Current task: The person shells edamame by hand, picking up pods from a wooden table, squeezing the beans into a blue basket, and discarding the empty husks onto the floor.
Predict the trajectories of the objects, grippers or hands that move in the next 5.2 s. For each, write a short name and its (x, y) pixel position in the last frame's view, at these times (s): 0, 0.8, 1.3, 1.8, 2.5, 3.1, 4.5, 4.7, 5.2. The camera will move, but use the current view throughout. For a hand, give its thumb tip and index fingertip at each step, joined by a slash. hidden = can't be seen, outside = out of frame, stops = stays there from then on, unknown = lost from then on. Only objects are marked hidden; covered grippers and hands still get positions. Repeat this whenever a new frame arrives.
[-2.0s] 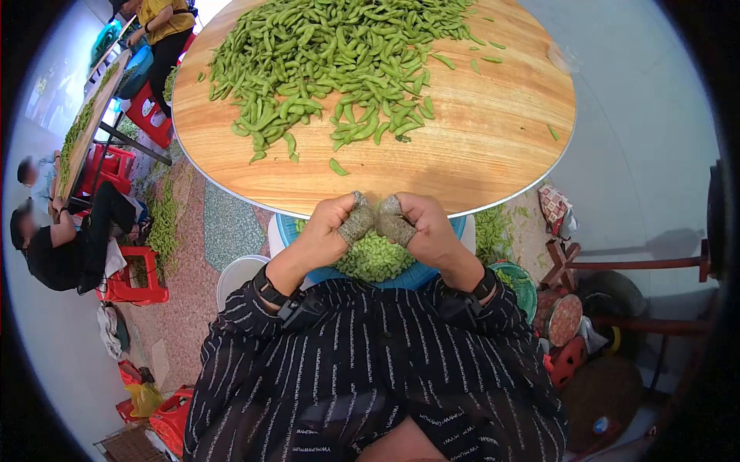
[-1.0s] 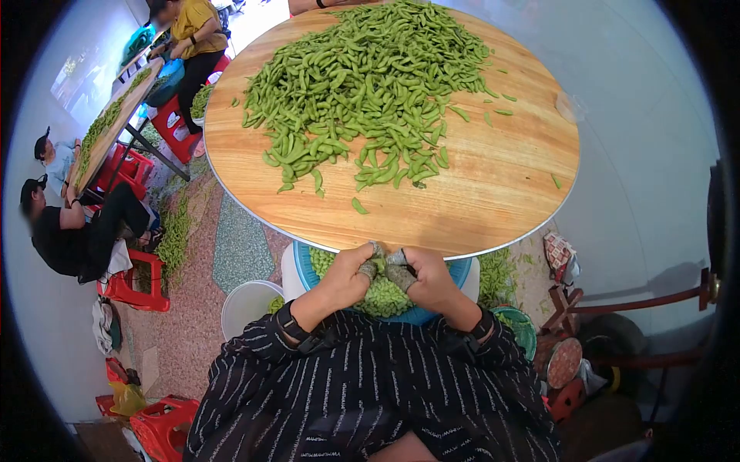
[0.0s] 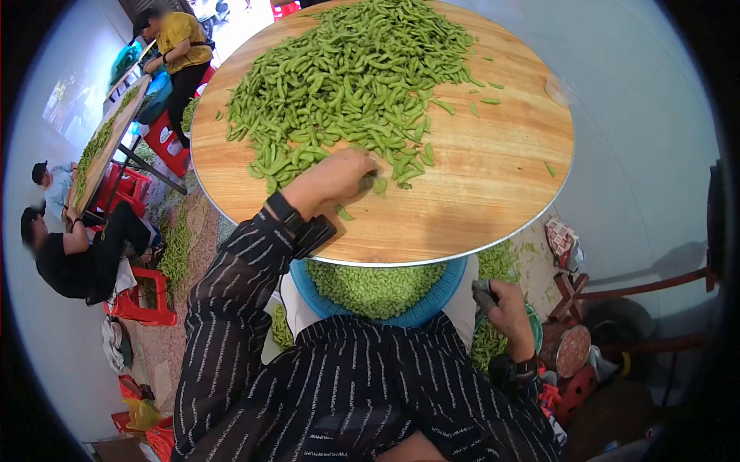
long green edamame pod: (377, 180) (390, 231) (393, 245) (392, 249) (393, 254) (393, 257) (394, 241) (394, 240) (386, 235)
left hand: (363, 179)/(370, 170) (380, 255)/(380, 243) (371, 265)/(380, 244) (380, 268)/(387, 255) (371, 273)/(383, 251) (373, 275)/(381, 255) (366, 270)/(378, 245) (365, 270)/(377, 249) (378, 259)/(371, 247)
right hand: (478, 295)/(480, 291) (413, 236)/(403, 230) (409, 246)/(401, 252) (407, 253)/(399, 244) (415, 259)/(405, 257) (406, 260)/(400, 260) (403, 256)/(395, 252) (398, 257)/(393, 251) (398, 261)/(387, 254)

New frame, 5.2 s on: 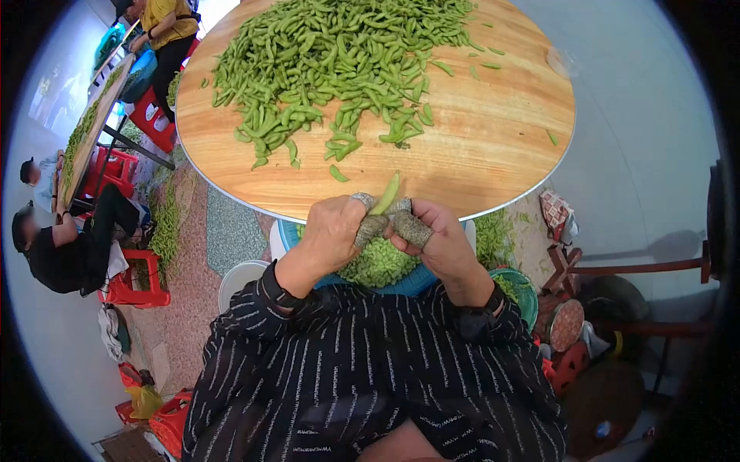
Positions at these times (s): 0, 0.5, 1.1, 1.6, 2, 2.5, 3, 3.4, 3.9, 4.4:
long green edamame pod: (386, 195) (389, 196) (384, 198) (387, 200) (388, 214) (380, 219) (382, 216) (378, 221) (366, 239) hidden
left hand: (377, 222)/(369, 209) (363, 225)/(367, 213) (373, 213)/(375, 213) (383, 210)/(380, 201) (375, 215)/(380, 215) (370, 226)/(384, 213) (383, 224)/(383, 211) (371, 230)/(378, 216) (363, 246)/(371, 228) (367, 274)/(381, 260)
right hand: (399, 223)/(387, 216) (393, 226)/(384, 221) (385, 224)/(376, 221) (391, 228)/(381, 219) (399, 219)/(387, 213) (391, 226)/(382, 214) (394, 226)/(385, 212) (384, 230)/(377, 219) (379, 254)/(376, 242) (449, 256)/(446, 244)

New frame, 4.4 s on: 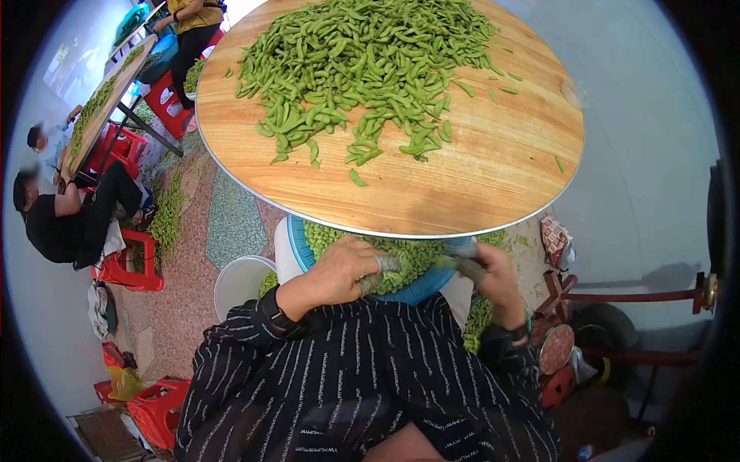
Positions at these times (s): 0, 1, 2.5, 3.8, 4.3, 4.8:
green edamame pod: (368, 156) (392, 193) (396, 212) hidden hidden hidden
green edamame pod: (364, 144) (364, 144) (364, 144) (359, 149) (389, 168) (407, 198)
left hand: (378, 277)/(394, 265) (391, 212)/(384, 201) (384, 231)/(391, 213) (353, 160)/(353, 149) (375, 182)/(371, 167) (388, 221)/(393, 200)
right hand: (457, 267)/(455, 256) (407, 208)/(402, 194) (399, 223)/(397, 219) (506, 294)/(512, 290) (411, 212)/(404, 213) (407, 219)/(403, 220)

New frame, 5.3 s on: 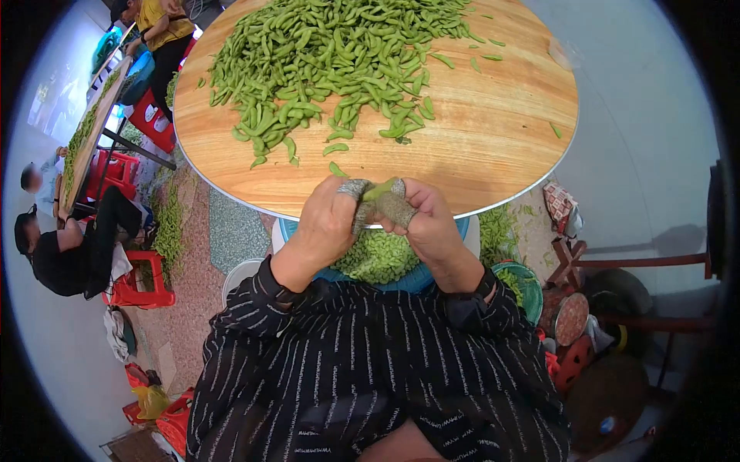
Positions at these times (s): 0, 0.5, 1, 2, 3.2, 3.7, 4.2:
green edamame pod: (378, 191) (378, 196) (379, 202) (372, 215) hidden hidden hidden
curved green edamame pod: (335, 148) (335, 148) (335, 148) (335, 148) (339, 149) (377, 188) hidden
left hand: (366, 209)/(367, 184) (373, 219)/(366, 202) (366, 223)/(368, 198) (360, 212)/(362, 214) (344, 149)/(338, 142) (372, 173)/(373, 166) (353, 279)/(376, 266)
right hand: (382, 207)/(378, 205) (384, 213)/(377, 209) (386, 218)/(380, 221) (378, 231)/(377, 220) (501, 277)/(502, 268) (387, 221)/(374, 196) (490, 271)/(489, 262)

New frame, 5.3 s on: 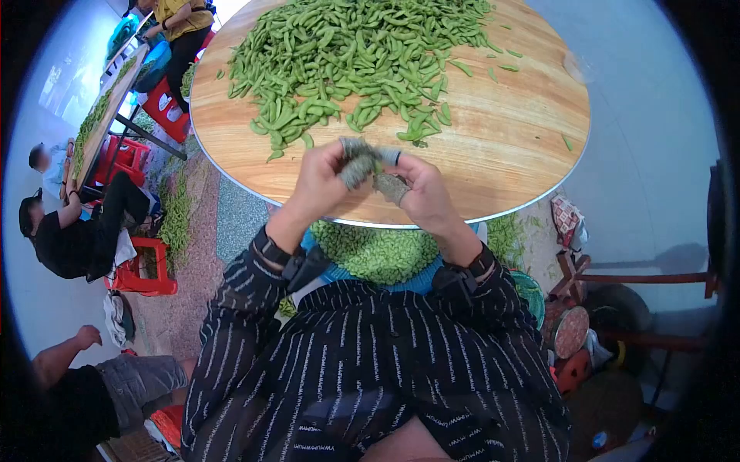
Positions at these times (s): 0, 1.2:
green edamame pod: (376, 169) (400, 202)
left hand: (368, 164)/(370, 157) (370, 226)/(382, 207)
right hand: (378, 184)/(375, 165) (408, 218)/(402, 217)

